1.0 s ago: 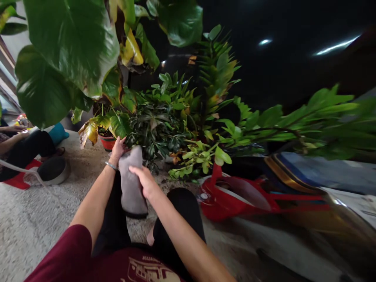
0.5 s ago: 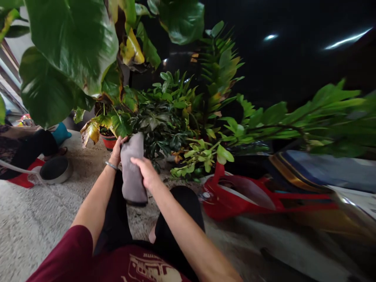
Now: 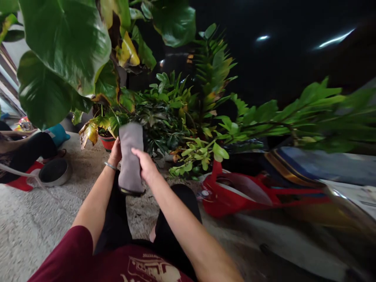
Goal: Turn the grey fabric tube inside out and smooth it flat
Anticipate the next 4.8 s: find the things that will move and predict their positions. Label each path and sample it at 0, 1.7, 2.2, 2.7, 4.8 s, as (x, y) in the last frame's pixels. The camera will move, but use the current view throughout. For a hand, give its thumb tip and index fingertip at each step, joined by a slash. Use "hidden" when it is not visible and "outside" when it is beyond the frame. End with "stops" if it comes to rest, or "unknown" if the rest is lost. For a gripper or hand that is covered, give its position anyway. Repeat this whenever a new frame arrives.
grey fabric cloth: (130, 158) (139, 190) (133, 175) (135, 168) (146, 181)
left hand: (119, 137)/(128, 139) (125, 141)/(124, 144) (124, 142)/(122, 144) unknown
right hand: (131, 152)/(131, 154) (135, 161)/(135, 167) (128, 159)/(128, 162) (129, 158)/(130, 159) (142, 165)/(142, 165)

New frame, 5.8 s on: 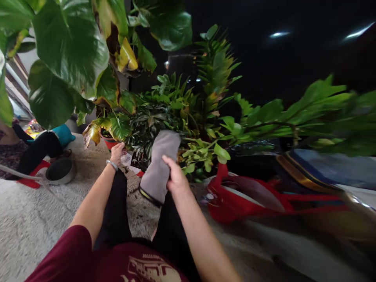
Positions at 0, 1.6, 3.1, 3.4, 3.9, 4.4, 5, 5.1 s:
grey fabric cloth: hidden (137, 169) (166, 141) (152, 199) (141, 167) (125, 169) (135, 164) (131, 138)
left hand: (126, 142)/(125, 144) (126, 143)/(125, 145) (143, 158)/(143, 149) (140, 162)/(138, 155) (145, 182)/(144, 171) (127, 164)/(123, 156) (138, 161)/(134, 146) (132, 140)/(124, 125)

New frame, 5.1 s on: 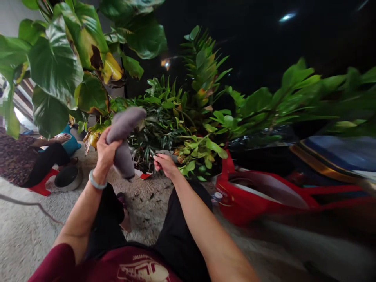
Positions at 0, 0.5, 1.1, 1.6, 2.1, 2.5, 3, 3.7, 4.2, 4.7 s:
grey fabric cloth: (122, 141) (121, 145) (121, 153) (141, 169) (135, 182) (142, 137) (141, 139) (128, 175) (118, 169) (117, 158)
left hand: (123, 143)/(116, 130) (122, 149)/(117, 135) (123, 150)/(119, 148) (141, 179)/(140, 170) (135, 179)/(132, 165) (141, 144)/(141, 131) (144, 145)/(142, 132) (130, 168)/(128, 159) (121, 163)/(119, 156) (121, 152)/(117, 144)
right hand: (151, 156)/(154, 158) (152, 154)/(154, 157) (151, 154)/(154, 156) (145, 170)/(144, 170) (143, 164)/(146, 164) (149, 150)/(151, 154) (152, 154)/(153, 156) (149, 158)/(151, 158) stops

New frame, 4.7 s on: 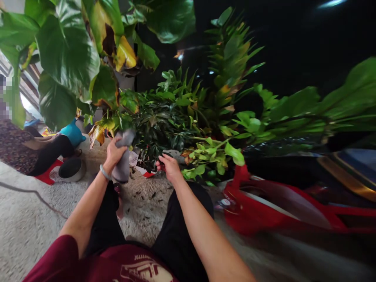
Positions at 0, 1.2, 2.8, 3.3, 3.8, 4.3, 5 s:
grey fabric cloth: (122, 155) (135, 173) (139, 166) (127, 172) (129, 164) (128, 174) (130, 130)
left hand: (126, 149)/(123, 140) (137, 166)/(133, 157) (140, 166)/(142, 155) (127, 164)/(125, 156) (132, 156)/(130, 147) (130, 168)/(129, 158) (131, 139)/(125, 126)

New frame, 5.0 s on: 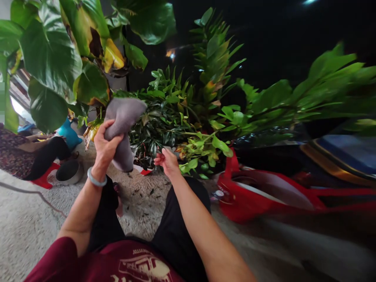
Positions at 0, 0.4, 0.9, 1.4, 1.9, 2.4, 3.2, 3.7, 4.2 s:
grey fabric cloth: (123, 130) (140, 170) (145, 158) (143, 162) (146, 156) (150, 143) (143, 144) (136, 158) (132, 171)
left hand: (123, 138)/(118, 126) (140, 169)/(142, 158) (151, 154)/(157, 143) (149, 161)/(153, 151) (149, 154)/(154, 144) (151, 146)/(156, 136) (142, 149)/(144, 136) (137, 161)/(139, 150) (132, 170)/(134, 160)

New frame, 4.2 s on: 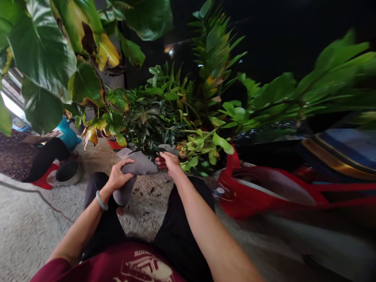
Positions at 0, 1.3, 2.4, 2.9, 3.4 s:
grey fabric cloth: (131, 171) (115, 139) (118, 134) (124, 143) (151, 162)
left hand: (131, 170)/(133, 159) (115, 143)/(111, 132) (118, 142)/(112, 131) (124, 149)/(118, 140) (148, 163)/(152, 151)

